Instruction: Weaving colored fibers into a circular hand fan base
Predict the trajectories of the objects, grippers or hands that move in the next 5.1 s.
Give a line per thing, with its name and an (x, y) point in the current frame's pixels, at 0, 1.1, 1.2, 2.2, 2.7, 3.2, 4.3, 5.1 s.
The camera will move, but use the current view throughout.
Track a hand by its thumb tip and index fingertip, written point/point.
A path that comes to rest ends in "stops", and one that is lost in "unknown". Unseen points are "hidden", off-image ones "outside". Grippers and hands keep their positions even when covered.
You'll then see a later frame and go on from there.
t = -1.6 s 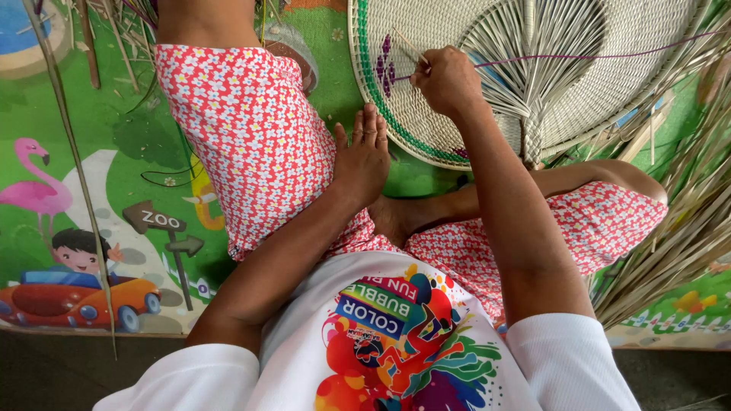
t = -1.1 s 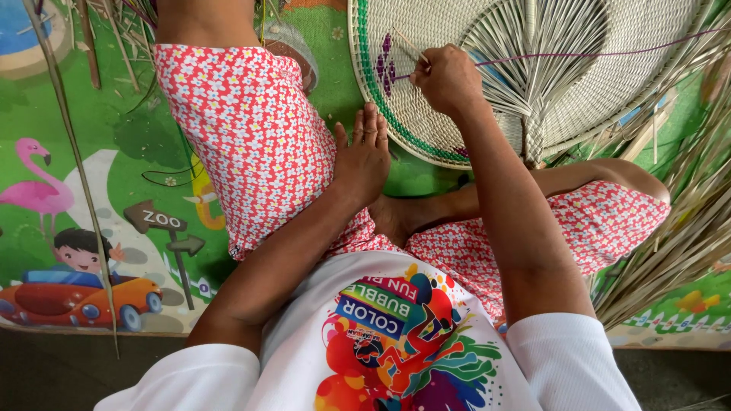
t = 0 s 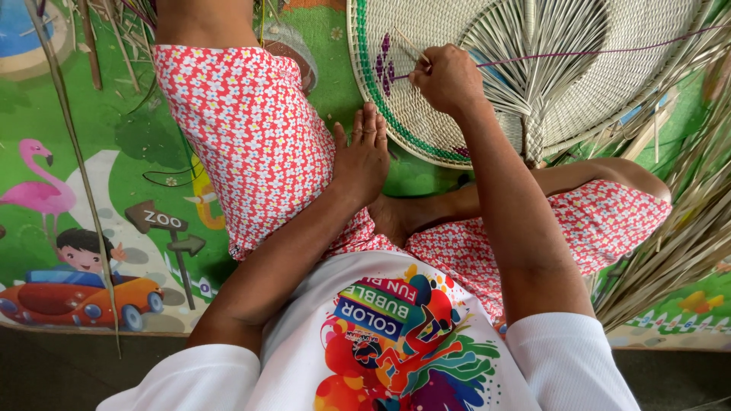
purple fiber strip: (560, 53) (568, 54) (568, 53) (529, 101) (370, 74) (369, 97) hidden (296, 64)
thin weaving needle: (409, 53) (412, 52) (412, 51) (478, 75) hidden hidden hidden (399, 78)
left hand: (377, 150)/(379, 115) (375, 67)/(380, 79) (376, 67)/(380, 77) (429, 95)/(437, 69) (140, 50)/(119, 40) (134, 73)/(104, 77) (351, 98)/(336, 97) (362, 91)/(358, 96)
right hand: (413, 74)/(421, 78) (414, 70)/(419, 76) (413, 70)/(419, 75) (435, 91)/(445, 101) (578, 94)/(593, 110) (453, 111)/(469, 125) (486, 78)/(476, 79) (411, 74)/(433, 72)

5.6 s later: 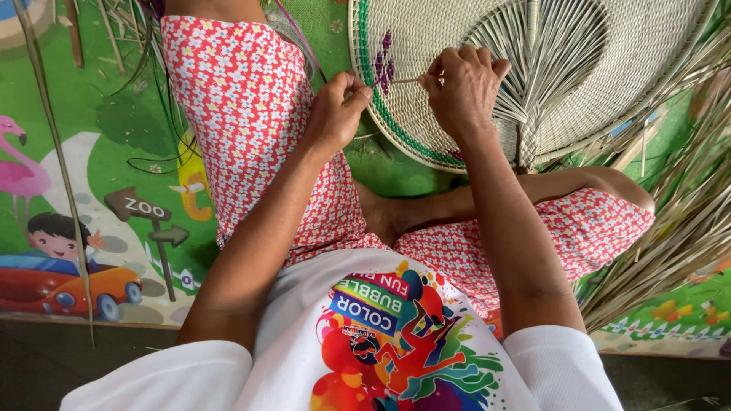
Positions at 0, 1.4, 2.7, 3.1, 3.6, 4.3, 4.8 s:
purple fiber strip: (299, 37) (300, 32) (300, 34) (311, 51) (365, 76) stops
left hand: (369, 91)/(364, 95) (370, 88)/(366, 93) (372, 85)/(368, 91) (369, 84)/(363, 88) (370, 79)/(356, 73) (376, 83)/(362, 82) (376, 84)/(361, 81)
right hand: (421, 77)/(436, 77) (424, 77)/(441, 77) (412, 80)/(427, 81) (406, 82)/(425, 81) (411, 83)/(426, 80) (432, 86)/(426, 82) (435, 87)/(427, 86)

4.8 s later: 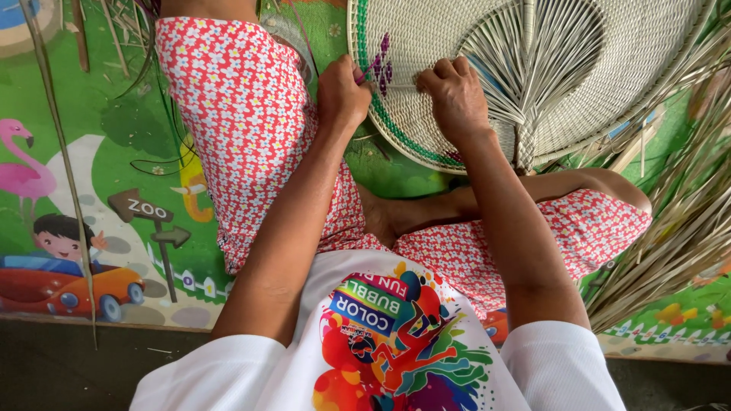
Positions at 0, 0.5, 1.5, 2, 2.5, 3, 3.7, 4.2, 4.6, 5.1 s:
purple fiber strip: (363, 75) (362, 74) (394, 75) (311, 69) (307, 67) stops
thin weaving needle: (402, 87) (402, 84) (404, 84) (406, 83) (405, 86) (406, 86) (406, 87) (405, 88) (411, 86) (444, 70)
left hand: (373, 84)/(358, 81) (373, 84)/(358, 79) (398, 80)/(396, 72) (351, 87)/(354, 96) (353, 90)/(353, 101) (354, 90)/(355, 97) (358, 88)/(358, 98) (360, 88)/(359, 97) (365, 92)/(365, 100) (372, 89)/(364, 92)
right hand: (431, 86)/(423, 85) (434, 83)/(419, 78) (412, 65)/(407, 78) (425, 82)/(425, 73) (422, 81)/(426, 76) (423, 80)/(428, 77) (425, 81)/(430, 78) (426, 81)/(430, 80) (432, 82)/(438, 79) (470, 78)/(471, 81)

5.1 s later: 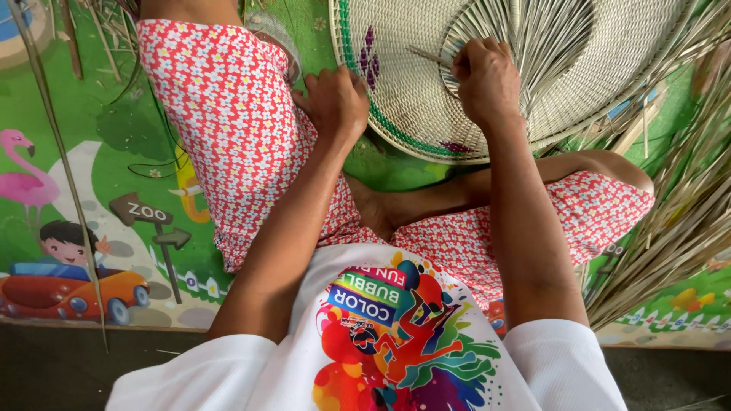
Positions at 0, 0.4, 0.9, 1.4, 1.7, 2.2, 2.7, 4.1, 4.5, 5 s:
purple fiber strip: (292, 62) (376, 81) (401, 69) (439, 75) (403, 82) (489, 72) (496, 42) (534, 36) (531, 35) (525, 35)
thin weaving needle: (432, 57) (430, 51) hidden hidden hidden (413, 67) (405, 51) (393, 56) stops
left hand: (361, 81)/(353, 85) (344, 89)/(347, 92) (365, 84)/(349, 86) (364, 96)/(349, 70) (373, 146)/(374, 115) (380, 143)/(379, 107) (381, 148)/(376, 107) (374, 144)/(374, 106) stops
right hand: (459, 64)/(460, 67) (440, 74)/(441, 62) (439, 46)/(454, 54) (581, 8)/(614, 3) (403, 80)/(409, 68) (400, 82)/(414, 84) (412, 60)/(411, 66) (391, 74)/(402, 73) (401, 68)/(403, 68) (403, 62)/(407, 69)

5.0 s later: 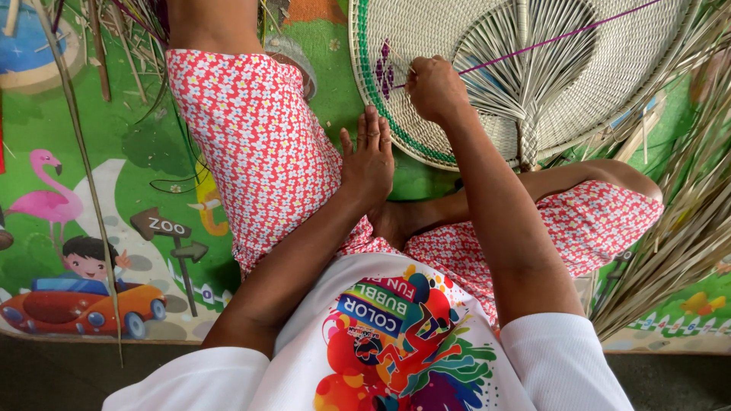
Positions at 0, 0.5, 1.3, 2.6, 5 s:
purple fiber strip: (528, 48) (527, 48) (527, 50) (518, 60) (318, 48)
thin weaving needle: (402, 67) (402, 67) (403, 68) (435, 61) (514, 68)
left hand: (384, 155)/(382, 119) (385, 155)/(383, 119) (386, 157)/(382, 120) (363, 78)/(362, 76) (89, 23)/(66, 35)
right hand: (410, 76)/(414, 83) (411, 73)/(413, 83) (413, 82)/(411, 83) (440, 75)/(437, 77) (476, 74)/(479, 84)

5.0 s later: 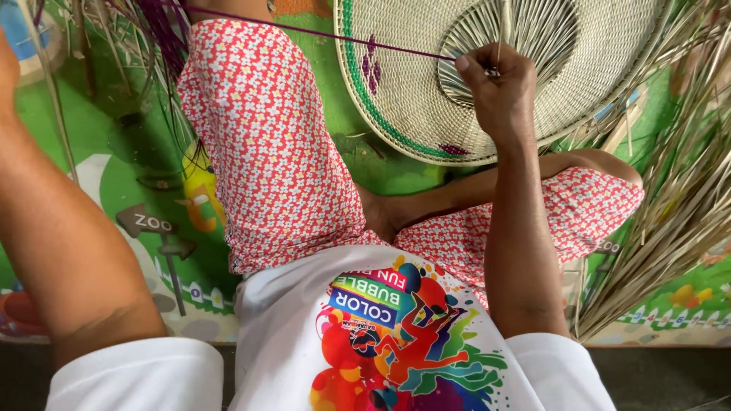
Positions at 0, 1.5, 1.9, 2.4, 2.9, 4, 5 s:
purple fiber strip: (308, 32) (298, 41) stops
thin weaving needle: (499, 51) (397, 82) (395, 87) stops
left hand: (79, 5)/(55, 16) (356, 96)/(353, 99) (359, 95)/(354, 102) stops
right hand: (463, 58)/(466, 68) (418, 78)/(416, 82) (411, 81)/(412, 81) (407, 82)/(409, 83) (410, 85)/(410, 88) (411, 79)/(413, 78) (412, 85)/(411, 83)

